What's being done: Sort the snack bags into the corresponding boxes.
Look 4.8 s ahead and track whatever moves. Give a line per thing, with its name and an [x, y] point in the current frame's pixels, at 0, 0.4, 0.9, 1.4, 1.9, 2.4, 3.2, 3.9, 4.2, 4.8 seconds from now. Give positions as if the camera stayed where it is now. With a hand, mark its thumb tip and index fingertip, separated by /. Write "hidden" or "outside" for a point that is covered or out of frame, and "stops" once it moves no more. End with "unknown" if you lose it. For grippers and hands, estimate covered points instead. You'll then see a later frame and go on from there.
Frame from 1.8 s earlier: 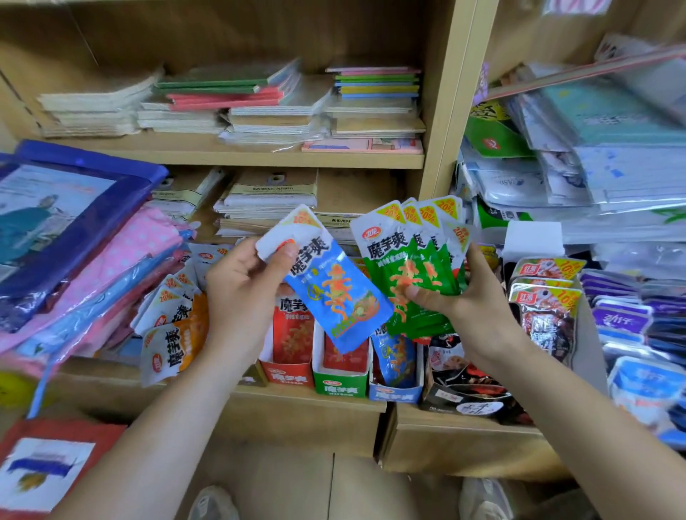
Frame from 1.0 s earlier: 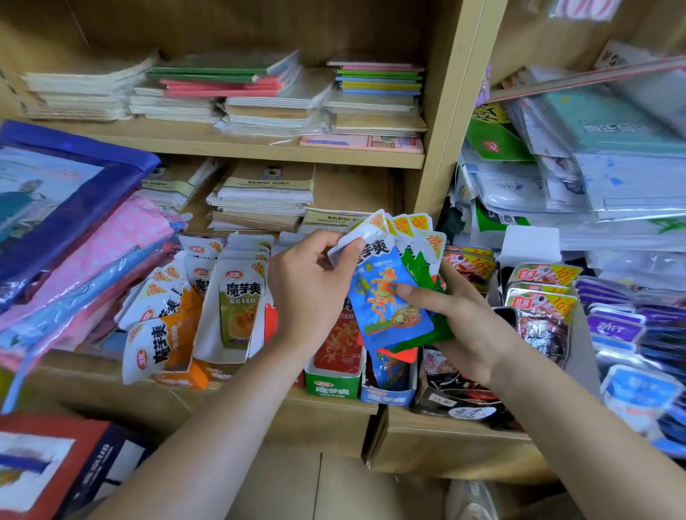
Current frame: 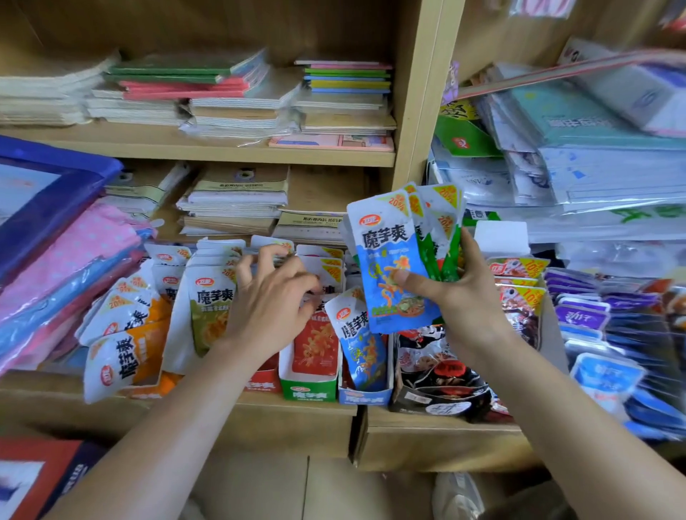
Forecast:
blue snack packet: [390, 263] [407, 249] [391, 258] [374, 263] [399, 257] [251, 508] stops
blue snack packet: hidden hidden hidden hidden hidden [294, 349] [294, 349] [294, 349] [284, 341] [288, 275]
bunch of green snack packets: [437, 236] [456, 227] [427, 231] [403, 239] [403, 240] [405, 237] [343, 238] [368, 244] [378, 249] [443, 234]
red snack packet: [316, 335] [304, 286] [275, 263] [269, 285] [342, 276] [351, 271] [141, 278] [254, 329] stops
red snack packet: hidden hidden hidden hidden [371, 338] [338, 361] stops
left hand: [312, 302]/[314, 291] [278, 245]/[281, 246] [223, 231]/[222, 228] [255, 245]/[248, 234] [323, 234]/[308, 223] [334, 264]/[320, 225] [105, 249]/[105, 247] [231, 308]/[239, 267] [293, 351]/[281, 330] [271, 293]/[275, 286]
right hand: [395, 280]/[426, 229] [408, 267]/[442, 220] [388, 276]/[423, 222] [366, 284]/[388, 237] [370, 275]/[388, 234] [373, 274]/[396, 238] [330, 268]/[352, 229] [356, 270]/[376, 235] [367, 278]/[386, 236] [426, 265]/[446, 234]

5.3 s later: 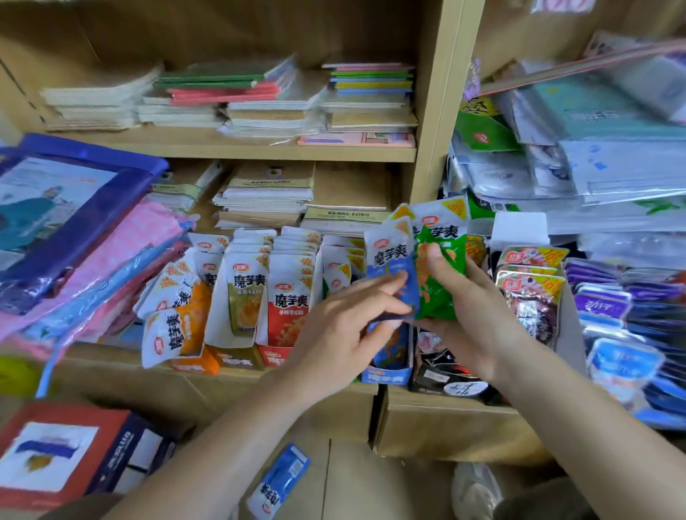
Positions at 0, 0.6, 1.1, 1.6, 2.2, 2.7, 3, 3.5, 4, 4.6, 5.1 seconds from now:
blue snack packet: [391, 268] [423, 278] [412, 292] [394, 282] [408, 266] [420, 252] [449, 241] [411, 248] [425, 248] [438, 244] [400, 280]
bunch of green snack packets: [439, 255] [474, 243] [458, 251] [439, 255] [449, 254] [452, 251] [479, 239] [443, 243] [460, 238] [478, 232] [436, 243]
red snack packet: [361, 336] [361, 336] [320, 286] [361, 270] [428, 302] [415, 286] [438, 274] [404, 279] [390, 265] [406, 263] [346, 265]
green snack packet: [335, 311] [335, 311] [285, 294] [341, 261] [393, 285] [343, 268] [311, 264] [315, 272] [320, 282] [332, 325] [332, 325]
green snack packet: [351, 328] [351, 328] [307, 325] [354, 250] [370, 275] [382, 293] [403, 266] [370, 279] [296, 271] [330, 316] hidden
left hand: [395, 318]/[404, 305] [385, 349]/[347, 279] [303, 289]/[310, 304] [352, 294]/[333, 244] [380, 303]/[391, 277] [335, 277]/[335, 278] [316, 284]/[310, 273] [371, 299]/[346, 261] [312, 289]/[286, 263] [334, 282]/[324, 264] [341, 271]/[327, 262]
right hand: [426, 253]/[414, 247] [431, 278]/[451, 249] [419, 292]/[436, 258] [398, 284]/[409, 259] [399, 301]/[399, 262] [394, 299]/[411, 260] [416, 278]/[439, 244] [388, 294]/[408, 250] [407, 272]/[434, 240] [423, 267]/[448, 235] [392, 299]/[405, 262]

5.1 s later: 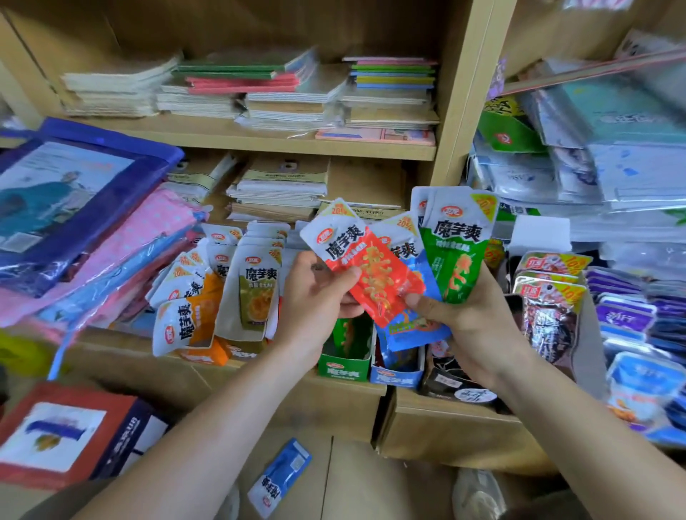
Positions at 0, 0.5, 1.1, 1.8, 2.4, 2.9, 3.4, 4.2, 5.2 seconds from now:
blue snack packet: [415, 281] [377, 268] [368, 276] [322, 250] [385, 292] [405, 324] [416, 337] [405, 348] [380, 337]
bunch of green snack packets: [456, 244] [427, 233] [425, 240] [486, 223] [511, 225] [512, 234] [511, 257] [513, 253] [513, 245]
red snack packet: [362, 263] [280, 285] [289, 296] [302, 311] stops
red snack packet: hidden hidden hidden hidden hidden hidden [406, 300] [406, 300] [403, 258]
left hand: [356, 269]/[342, 259] [285, 291]/[276, 273] [347, 276]/[321, 248] [311, 242]/[296, 223] [375, 276]/[373, 262] [401, 314]/[400, 285] [415, 346]/[407, 330] [422, 348]/[418, 327] [388, 212]/[396, 210]
right hand: [408, 299]/[421, 262] [375, 282]/[396, 246] [372, 296]/[379, 261] [471, 241]/[486, 222] [492, 247]/[505, 227] [494, 254]/[507, 235] [492, 280]/[504, 255] [497, 269]/[506, 248] [492, 265]/[507, 243]

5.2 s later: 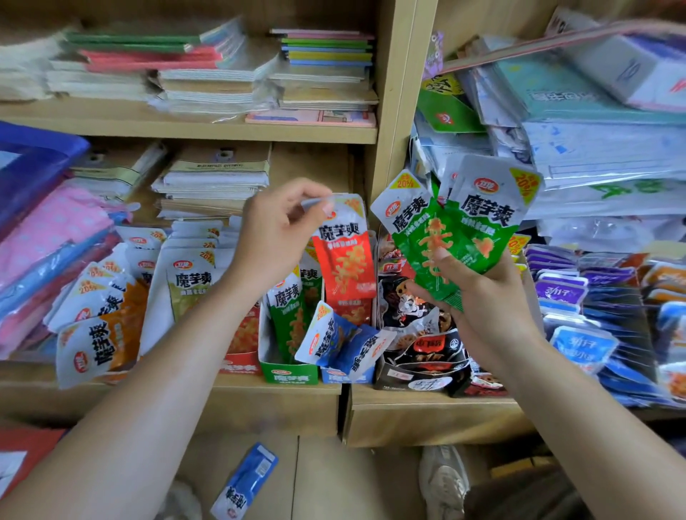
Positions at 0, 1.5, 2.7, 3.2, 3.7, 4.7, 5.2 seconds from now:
bunch of green snack packets: [456, 231] [475, 208] [348, 212] [335, 218] [317, 217] [277, 313] [282, 317]
red snack packet: [343, 252] [409, 233] [189, 226] [226, 316] [210, 321] [210, 321] hidden
pair of red snack packets: hidden [346, 293] [309, 204] [287, 208] [243, 214] [148, 224] [213, 284]
green snack packet: [420, 236] [308, 227] [282, 315] [282, 315] [282, 315] hidden hidden
left hand: [326, 203]/[333, 200] [294, 228]/[286, 205] [160, 193]/[153, 176] [227, 275]/[222, 237] [254, 228]/[251, 217] [136, 219]/[128, 210] [211, 277]/[203, 261]
right hand: [436, 252]/[450, 229] [414, 253]/[427, 227] [329, 223]/[325, 215] [321, 244]/[315, 221] [316, 238]/[300, 237] [283, 291]/[270, 248] [318, 250]/[304, 243]

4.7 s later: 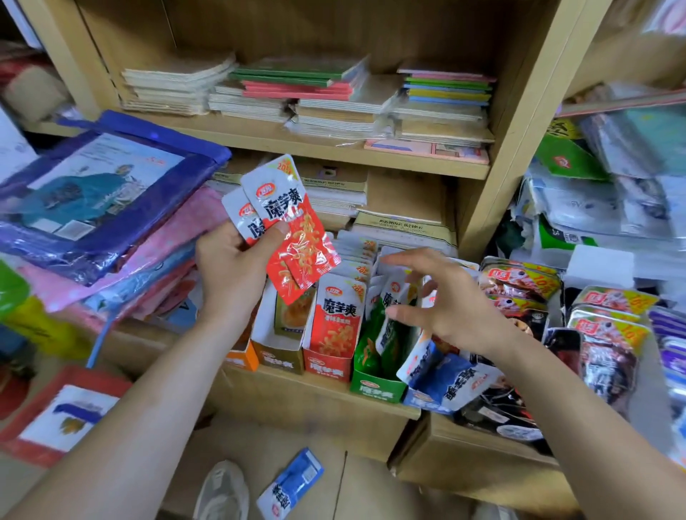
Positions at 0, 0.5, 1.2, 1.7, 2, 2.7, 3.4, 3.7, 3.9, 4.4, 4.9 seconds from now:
pair of red snack packets: [287, 228] [325, 289] [339, 296] [351, 305] [345, 311] [345, 311] [345, 311] [345, 311] [345, 311] [345, 311] hidden
red snack packet: [441, 321] [440, 317] [444, 321] [472, 290] [484, 297] [511, 276] [562, 279] [519, 264] [458, 249] [394, 253] [334, 310]
red snack packet: hidden hidden hidden [447, 328] [447, 328] [447, 311] [406, 241] [370, 223] [311, 241] [311, 294] hidden
left hand: [282, 223]/[275, 215] [329, 282]/[321, 267] [346, 307]/[328, 300] [370, 269]/[372, 249] [430, 288]/[443, 271] [435, 267]/[419, 286] [361, 217]/[369, 221] [322, 199]/[334, 199] [281, 222]/[278, 238] [289, 263]/[281, 282] [341, 316]/[329, 274]
right hand: [390, 307]/[383, 265] [422, 274]/[410, 265] [454, 311]/[461, 299] [510, 259]/[507, 259] [531, 276]/[518, 275] [568, 257]/[553, 240] [633, 254]/[612, 254] [576, 241]/[562, 244] [508, 235]/[496, 232] [445, 229]/[438, 228] [360, 298]/[343, 257]

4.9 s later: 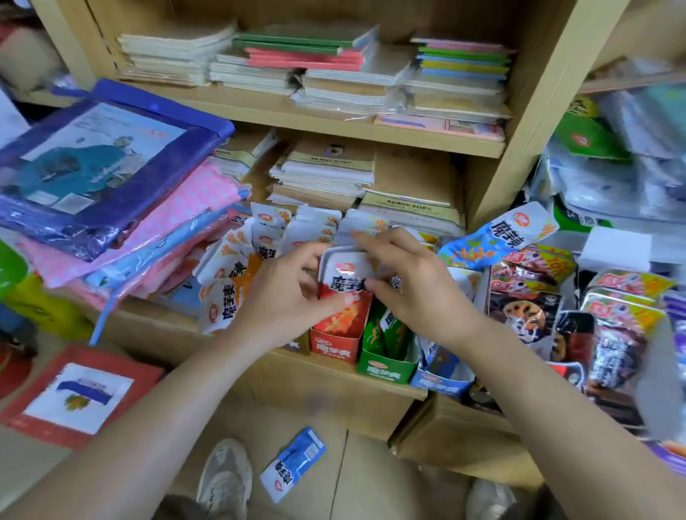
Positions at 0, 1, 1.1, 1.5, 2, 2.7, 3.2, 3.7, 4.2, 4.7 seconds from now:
blue snack packet: [433, 335] [432, 329] [432, 330] [442, 324] [451, 333] [458, 348] [462, 352] [470, 347] [467, 352] hidden
red snack packet: [457, 303] [462, 304] [480, 290] [577, 251] [599, 287] [616, 299] [607, 299] [587, 263] [457, 245] [342, 309]
blue snack packet: [498, 237] [498, 237] [498, 237] [498, 237] [501, 241] [470, 276] stops
left hand: [351, 296]/[339, 253] [455, 339]/[428, 310] [442, 335]/[434, 310] [438, 315]/[446, 300] [472, 269]/[457, 203] [469, 333]/[454, 325] [471, 340]/[459, 271] [456, 332]/[460, 320] [330, 290]/[343, 269] [292, 309]/[299, 289]
right hand: [371, 278]/[354, 235] [498, 281]/[499, 282] [524, 262]/[527, 265] [638, 224]/[645, 231] [660, 240]/[680, 248] [656, 252]/[673, 259] [660, 252]/[672, 257] [645, 234]/[650, 239] [509, 229]/[519, 229] [368, 274]/[360, 271]

